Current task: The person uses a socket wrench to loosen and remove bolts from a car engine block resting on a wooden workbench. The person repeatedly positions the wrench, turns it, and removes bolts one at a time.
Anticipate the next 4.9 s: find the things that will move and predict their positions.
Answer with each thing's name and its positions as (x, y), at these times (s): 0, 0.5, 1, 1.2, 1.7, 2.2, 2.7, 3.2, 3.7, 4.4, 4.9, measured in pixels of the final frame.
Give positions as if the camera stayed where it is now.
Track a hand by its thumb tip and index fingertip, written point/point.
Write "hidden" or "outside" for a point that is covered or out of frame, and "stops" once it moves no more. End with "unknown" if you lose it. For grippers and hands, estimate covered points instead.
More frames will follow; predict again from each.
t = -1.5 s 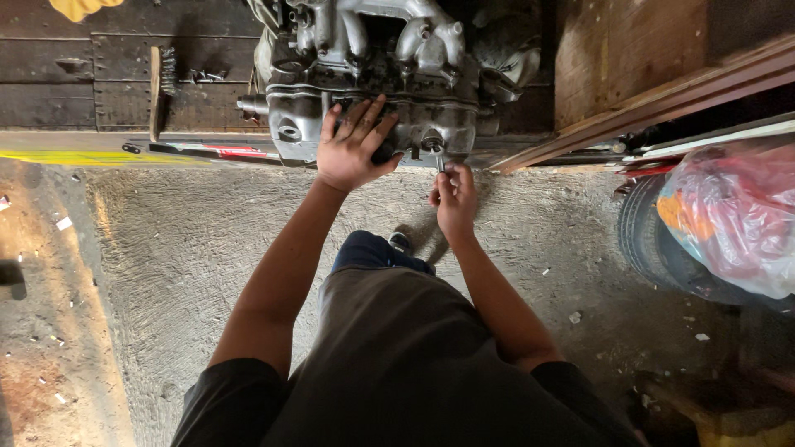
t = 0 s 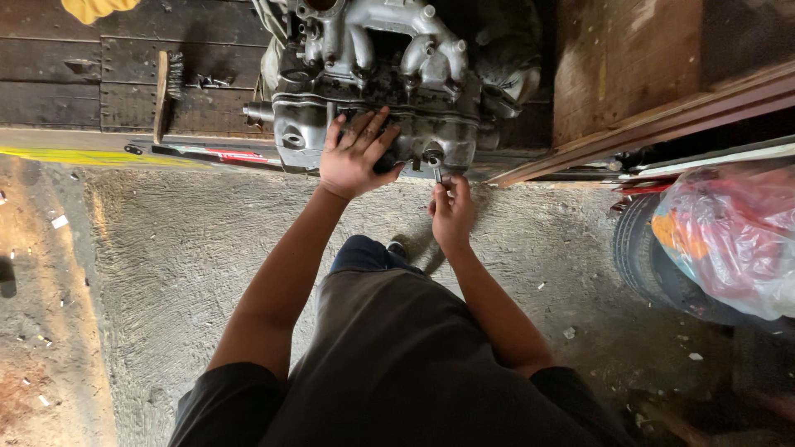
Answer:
silver metal wrench: (439, 183) (435, 187) (430, 188) (428, 188) (446, 170) (459, 168) (442, 193) (432, 188) (428, 186) (458, 177) (437, 193)
right hand: (437, 185)/(440, 182) (434, 192)/(438, 185) (427, 188)/(434, 185) (428, 183)/(433, 181) (449, 180)/(454, 174) (460, 172)/(464, 169) (444, 189)/(438, 187) (436, 180)/(432, 179) (428, 179)/(431, 177) (454, 180)/(456, 176) (439, 183)/(436, 180)

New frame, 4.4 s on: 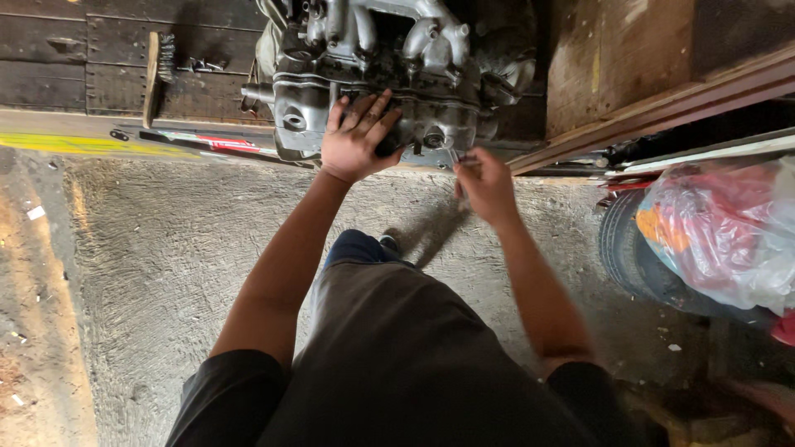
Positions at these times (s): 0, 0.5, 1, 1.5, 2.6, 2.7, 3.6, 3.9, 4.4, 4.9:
silver metal wrench: (457, 166) (436, 182) (428, 176) (427, 175) (448, 169) (452, 174) (430, 182) (444, 174) (456, 180) (435, 186)
right hand: (453, 168)/(455, 165) (438, 172)/(435, 169) (430, 165)/(426, 166) (432, 162)/(427, 162) (445, 171)/(448, 160) (446, 176)/(450, 166) (427, 180)/(428, 172) (438, 177)/(441, 167) (453, 180)/(454, 170) (435, 182)/(433, 174)

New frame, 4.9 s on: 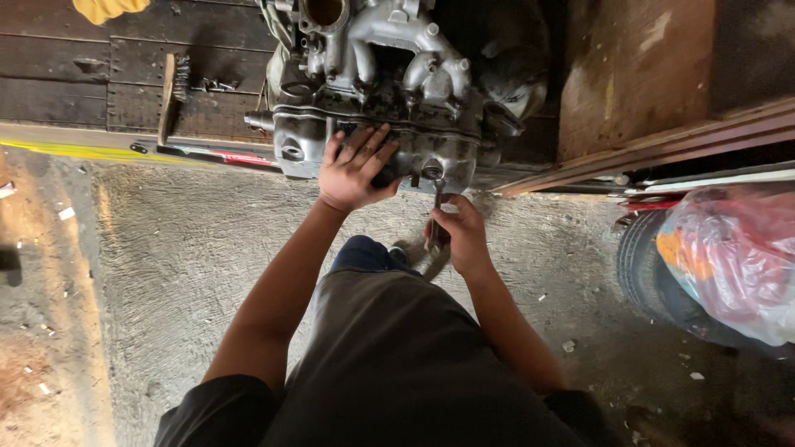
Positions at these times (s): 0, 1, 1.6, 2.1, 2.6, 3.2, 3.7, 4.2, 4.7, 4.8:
silver metal wrench: (436, 214) (436, 212) (438, 208) (444, 196) (454, 197) (445, 200) (437, 200) (453, 185) (465, 189) (464, 196)
right hand: (435, 210)/(435, 201) (442, 203)/(432, 203) (442, 195)/(434, 196) (437, 199)/(444, 188) (453, 204)/(450, 197) (442, 202)/(443, 196) (435, 198)/(437, 192) (454, 195)/(455, 186) (460, 194)/(462, 183) (462, 193)/(460, 192)

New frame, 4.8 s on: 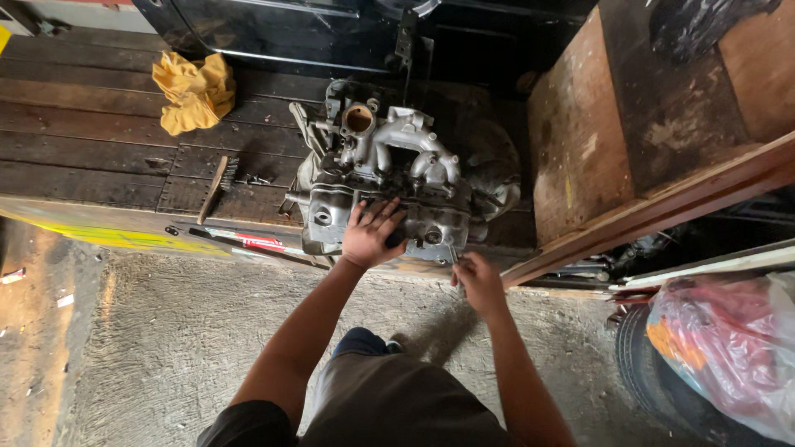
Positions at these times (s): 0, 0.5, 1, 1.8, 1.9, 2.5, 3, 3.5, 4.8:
silver metal wrench: (457, 268) (449, 274) (435, 268) (441, 259) (446, 257) (446, 268) (432, 264) stops
right hand: (455, 265)/(453, 265) (450, 264)/(449, 263) (435, 263)/(435, 262) (435, 263)/(439, 262) (443, 262)/(448, 259) (444, 260)/(446, 260) (435, 255)/(431, 257) stops

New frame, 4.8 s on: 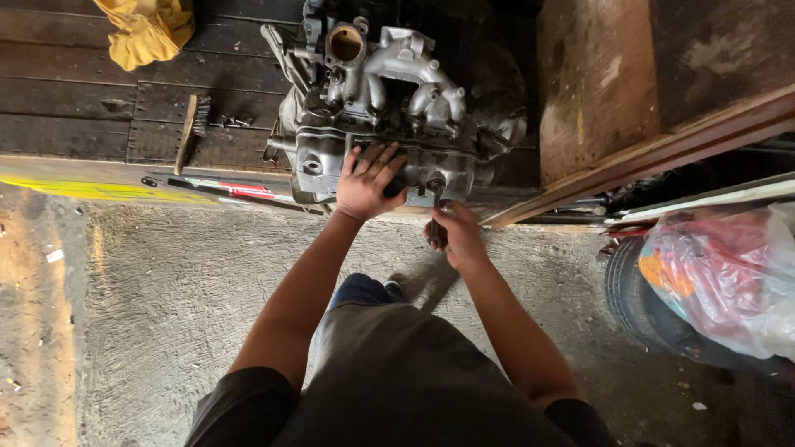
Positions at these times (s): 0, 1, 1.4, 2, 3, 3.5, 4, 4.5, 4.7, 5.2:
silver metal wrench: (436, 217) (439, 217) (448, 198) (442, 221) (434, 217) (450, 195) (446, 222) (449, 216) (450, 215) (443, 214)
right hand: (434, 207)/(433, 206) (430, 212)/(438, 209) (452, 212)/(451, 201) (440, 211)/(436, 211) (430, 202)/(434, 203) (451, 208)/(450, 197) (446, 209)/(440, 210) (451, 204)/(439, 202) (451, 203)/(440, 202) (441, 198)/(438, 200)

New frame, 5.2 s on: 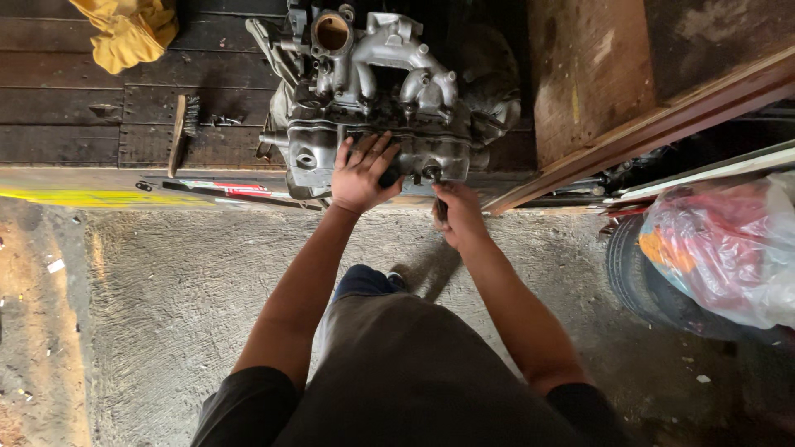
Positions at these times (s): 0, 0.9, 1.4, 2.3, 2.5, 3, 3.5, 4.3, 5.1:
silver metal wrench: (440, 201) (441, 196) (449, 175) (432, 211) (430, 212) (428, 209) (456, 195) (449, 188) (444, 174)
left hand: (400, 173)/(394, 146) (401, 173)/(393, 146) (400, 172)/(394, 145) (403, 173)/(396, 145) (402, 175)/(395, 146) (401, 177)/(396, 147) (404, 177)/(399, 146) (385, 182)/(368, 123) (381, 178)/(366, 124)
right hand: (437, 185)/(434, 188) (432, 197)/(440, 188) (451, 188)/(452, 184) (431, 199)/(432, 196) (431, 199)/(433, 197) (427, 197)/(435, 195) (450, 199)/(460, 188) (438, 190)/(448, 186) (450, 189)/(443, 176)

